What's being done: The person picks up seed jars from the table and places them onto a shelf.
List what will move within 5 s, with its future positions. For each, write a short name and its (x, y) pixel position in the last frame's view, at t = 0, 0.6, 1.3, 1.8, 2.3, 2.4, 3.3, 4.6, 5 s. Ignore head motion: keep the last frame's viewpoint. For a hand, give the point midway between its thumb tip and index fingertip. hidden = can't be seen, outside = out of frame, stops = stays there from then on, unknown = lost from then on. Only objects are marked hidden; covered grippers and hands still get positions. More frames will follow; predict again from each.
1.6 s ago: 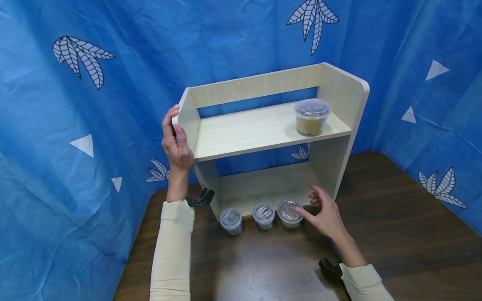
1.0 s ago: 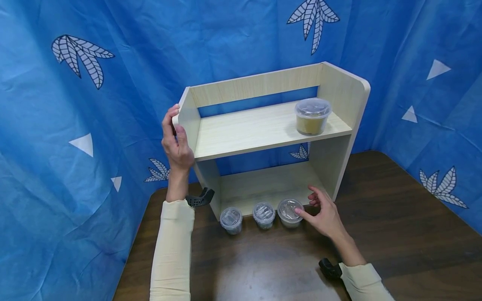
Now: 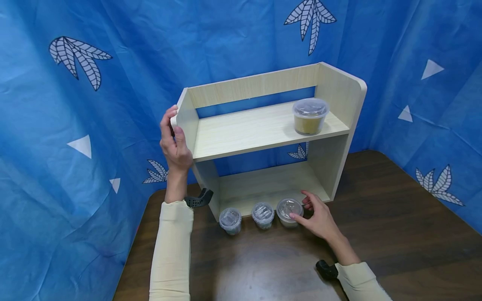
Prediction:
large clear jar of yellow seeds: (289, 212) (289, 212) (289, 212) (289, 213) (290, 213) (290, 213) (292, 211) (298, 202) (298, 199)
right hand: (297, 205) (294, 207) (292, 210) stops

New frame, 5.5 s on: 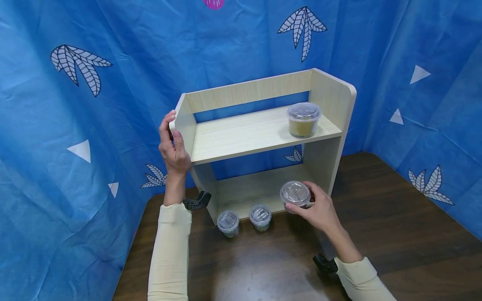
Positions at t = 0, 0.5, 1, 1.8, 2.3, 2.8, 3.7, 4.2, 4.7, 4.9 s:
large clear jar of yellow seeds: (295, 196) (296, 193) (297, 189) (296, 183) (296, 177) (297, 171) (296, 162) (294, 156) (289, 150) (288, 147)
right hand: (296, 195) (297, 191) (298, 187) (298, 179) (298, 174) (298, 167) (298, 157) (295, 151) (291, 144) (289, 141)

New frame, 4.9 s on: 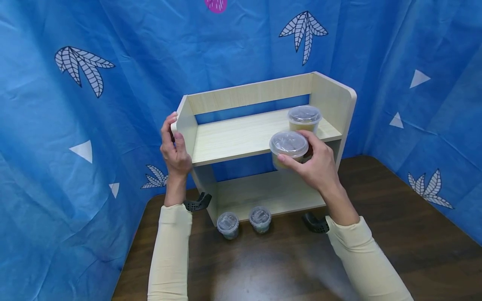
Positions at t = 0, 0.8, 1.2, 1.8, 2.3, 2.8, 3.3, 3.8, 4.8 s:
large clear jar of yellow seeds: (288, 150) (280, 142) (274, 140) (269, 138) (265, 136) (261, 133) (259, 132) stops
right hand: (289, 144) (281, 135) (274, 134) (268, 132) (265, 129) (263, 127) (259, 124) stops

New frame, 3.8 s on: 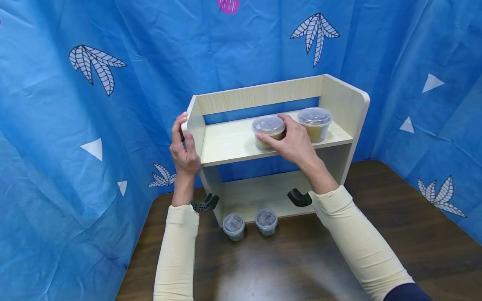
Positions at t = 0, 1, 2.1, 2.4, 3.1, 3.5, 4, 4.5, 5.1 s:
right hand: (268, 125) (270, 125) (283, 135) (285, 141) (287, 152) (287, 157) (285, 164) (285, 168) (285, 174)

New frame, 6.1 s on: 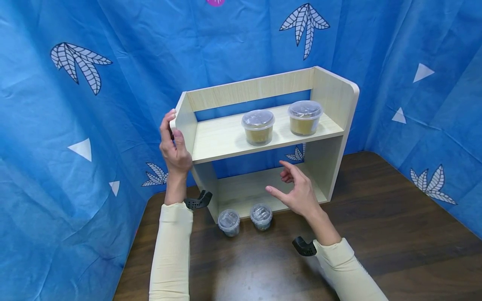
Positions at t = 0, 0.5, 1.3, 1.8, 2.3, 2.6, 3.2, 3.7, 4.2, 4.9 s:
right hand: (275, 176) (273, 181) (271, 187) (269, 192) (268, 197) (267, 199) (267, 203) (266, 207) (263, 211) (261, 214)

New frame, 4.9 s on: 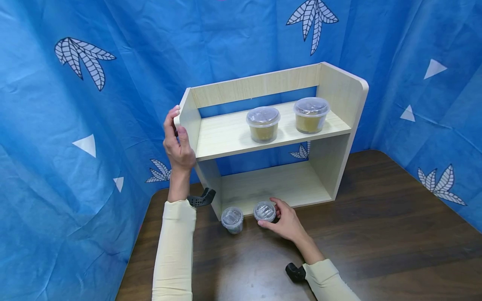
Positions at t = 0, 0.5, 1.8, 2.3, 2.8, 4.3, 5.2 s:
small clear jar of striped seeds: (264, 214) (265, 214) (265, 214) (266, 213) (267, 212) (270, 205) (272, 201)
right hand: (265, 212) (264, 214) (263, 215) (265, 214) (265, 213) (270, 205) (270, 201)

